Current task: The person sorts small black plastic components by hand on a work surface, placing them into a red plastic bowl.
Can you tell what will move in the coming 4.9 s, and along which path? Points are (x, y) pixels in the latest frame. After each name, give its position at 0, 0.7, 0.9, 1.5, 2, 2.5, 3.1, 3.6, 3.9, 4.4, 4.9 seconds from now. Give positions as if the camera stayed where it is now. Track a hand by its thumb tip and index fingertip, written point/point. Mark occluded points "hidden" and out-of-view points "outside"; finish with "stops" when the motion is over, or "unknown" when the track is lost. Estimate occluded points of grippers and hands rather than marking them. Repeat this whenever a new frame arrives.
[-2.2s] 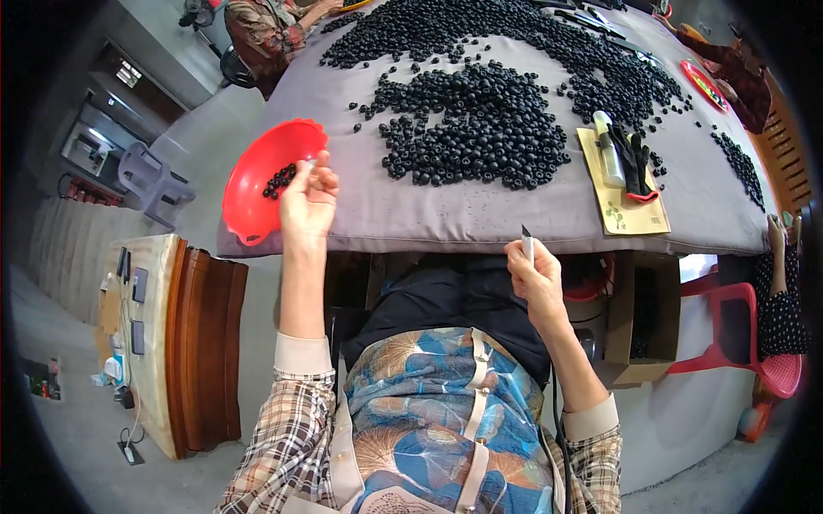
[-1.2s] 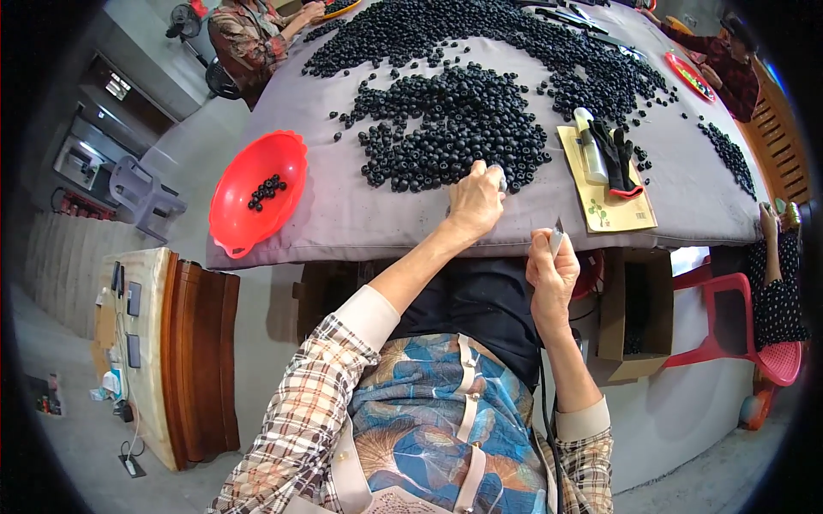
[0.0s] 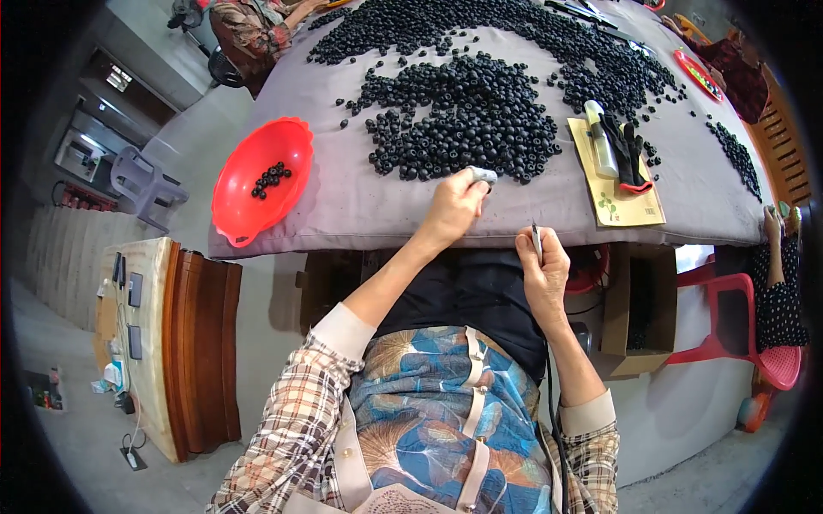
small craft knife: (536, 240) (504, 257) (501, 266) (517, 271) (491, 256) (488, 255) (491, 255) (488, 256) (487, 255) (487, 254) (500, 247)
small black plastic bead: (489, 188) (490, 252) (487, 259) (492, 254) (479, 239) stops
left hand: (487, 188)/(494, 182) (479, 245)/(490, 243) (478, 255)/(488, 258) (483, 253)/(493, 255) (472, 241)/(484, 237) (471, 241)/(482, 241) (472, 241)/(483, 241) (473, 245)/(483, 245) (474, 248)/(482, 246) (475, 250)/(484, 247) (476, 244)/(489, 243)
right hand: (520, 237)/(522, 241) (487, 264)/(484, 245) (484, 269)/(482, 248) (493, 265)/(499, 251) (496, 263)/(492, 249) (491, 263)/(491, 246) (490, 262)/(491, 248) (489, 264)/(487, 253) (489, 264)/(487, 251) (490, 262)/(487, 251) (503, 253)/(492, 246)

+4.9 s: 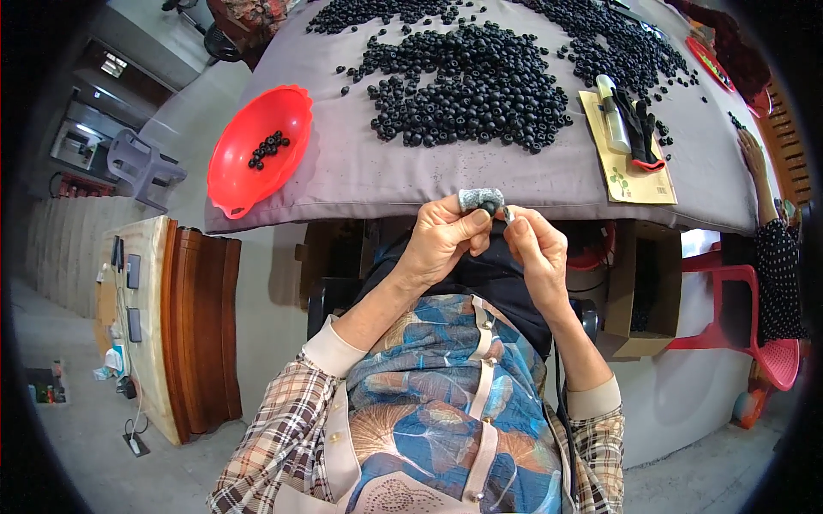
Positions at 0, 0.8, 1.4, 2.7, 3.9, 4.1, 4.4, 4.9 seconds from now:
small craft knife: (508, 216) (530, 237) (547, 230) (524, 231) (514, 229) (514, 232) (518, 227) (532, 219)
small black plastic bead: (489, 208) (503, 221) hidden hidden hidden hidden hidden hidden
small black plastic bead: hidden hidden hidden (454, 149) (500, 218) (498, 224) (494, 233) (502, 228)
left hand: (483, 212)/(496, 212) (496, 218)/(500, 229) (322, 137)/(327, 137) (455, 154)/(454, 141) (494, 215)/(501, 218) (490, 223)/(495, 228) (491, 234)/(499, 234) (500, 236)/(503, 233)
right hand: (511, 223)/(500, 216) (509, 232)/(508, 212) (522, 222)/(525, 224) (501, 226)/(507, 224) (500, 235)/(509, 221) (500, 238)/(504, 227) (499, 236)/(503, 232) (508, 227)/(511, 222)

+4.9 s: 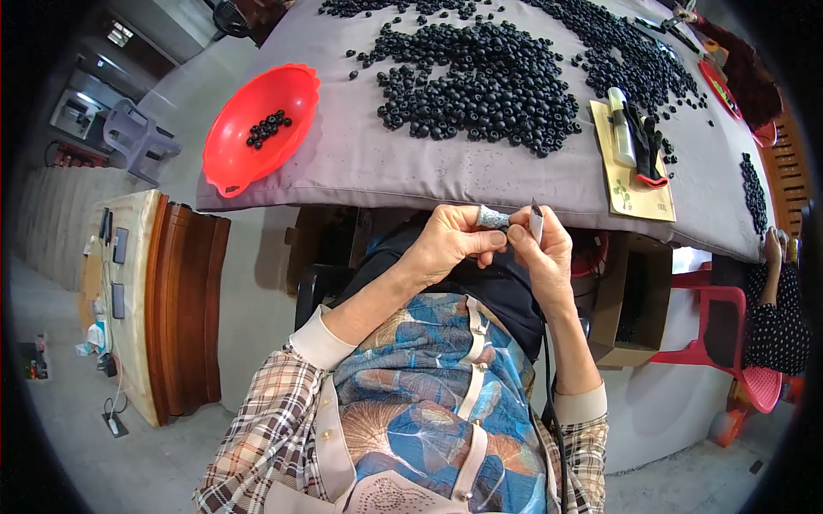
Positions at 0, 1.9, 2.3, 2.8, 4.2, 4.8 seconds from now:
small craft knife: (536, 224) (506, 228) stops
small black plastic bead: (505, 230) (493, 209) stops
left hand: (503, 237)/(506, 235) (489, 216)/(499, 203) (488, 218)/(498, 206) (490, 220)/(499, 214) (488, 219)/(497, 209) (488, 217)/(498, 204)
right hand: (512, 230)/(515, 224) (500, 238)/(503, 220) stops

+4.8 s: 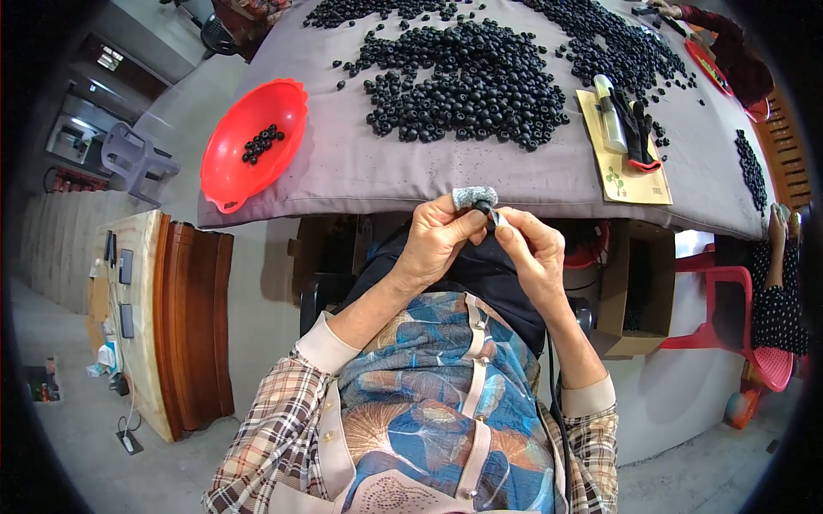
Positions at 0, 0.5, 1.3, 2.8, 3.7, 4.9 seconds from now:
small craft knife: (499, 221) (521, 216) (517, 216) (523, 221) (533, 214) (502, 221)
small black plastic bead: hidden hidden hidden (505, 209) (501, 224) (489, 202)
left hand: (481, 213)/(491, 200) (498, 224)/(508, 216) (315, 125)/(322, 130) (497, 202)/(506, 208) (496, 228)/(503, 219) (486, 208)/(494, 198)

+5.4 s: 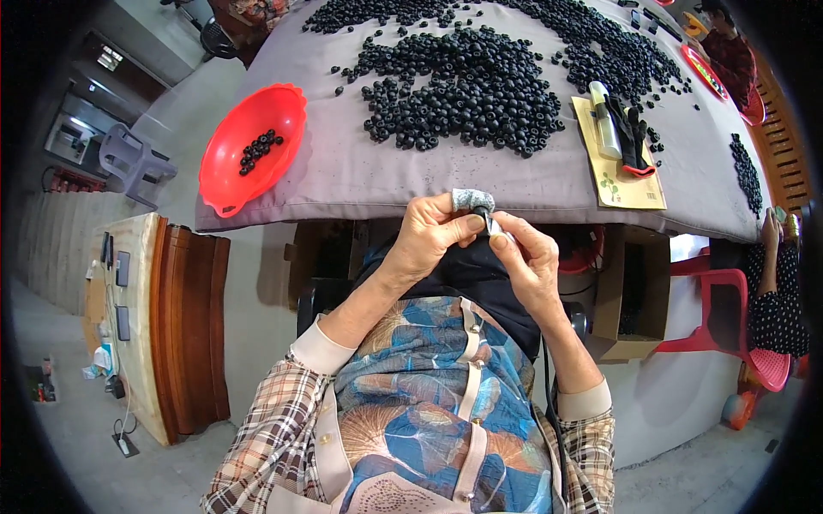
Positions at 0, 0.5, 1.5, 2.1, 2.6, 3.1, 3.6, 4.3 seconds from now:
small craft knife: (494, 227) (490, 226) (526, 224) (516, 217) (494, 227) stops
left hand: (481, 219)/(488, 213) (481, 220)/(488, 214) (503, 236)/(513, 229) (481, 218)/(491, 209) stops
right hand: (494, 238)/(491, 222) (494, 237)/(488, 223) (507, 222)/(509, 231) (502, 219)/(499, 224) (490, 237)/(494, 218) stops

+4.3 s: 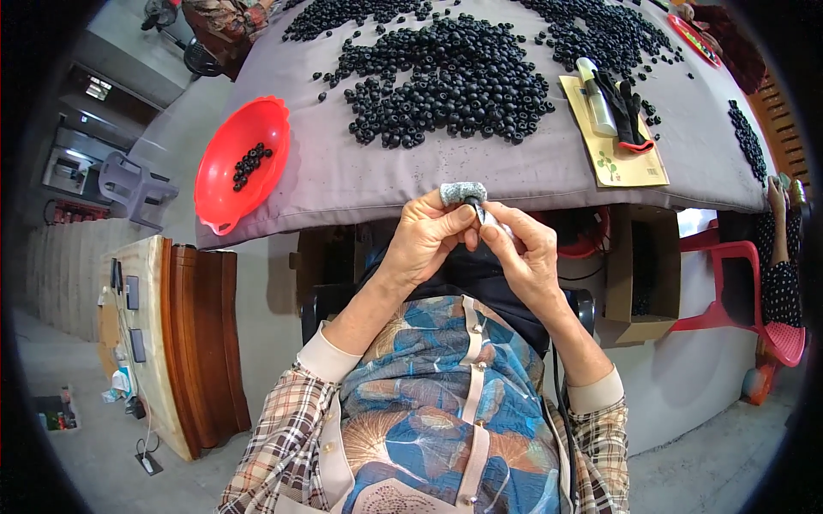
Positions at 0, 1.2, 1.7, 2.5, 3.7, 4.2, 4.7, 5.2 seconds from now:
small craft knife: (487, 220) (487, 218) (486, 215) (516, 208) (518, 206) (581, 183) (567, 188) (573, 194)
small black plastic bead: (472, 202) (474, 204) (474, 209) (494, 218) hidden hidden hidden hidden
left hand: (468, 208)/(480, 199) (472, 210)/(480, 204) (476, 215)/(484, 210) (492, 223)/(504, 218) (419, 142)/(415, 130) (434, 155)/(428, 135) (418, 149)/(410, 135) (420, 160)/(415, 146)
right hand: (485, 229)/(485, 206) (487, 226)/(481, 209) (486, 225)/(478, 212) (503, 213)/(498, 222) (502, 209)/(497, 212) (562, 179)/(553, 178) (551, 183)/(544, 192) (548, 186)/(556, 211)

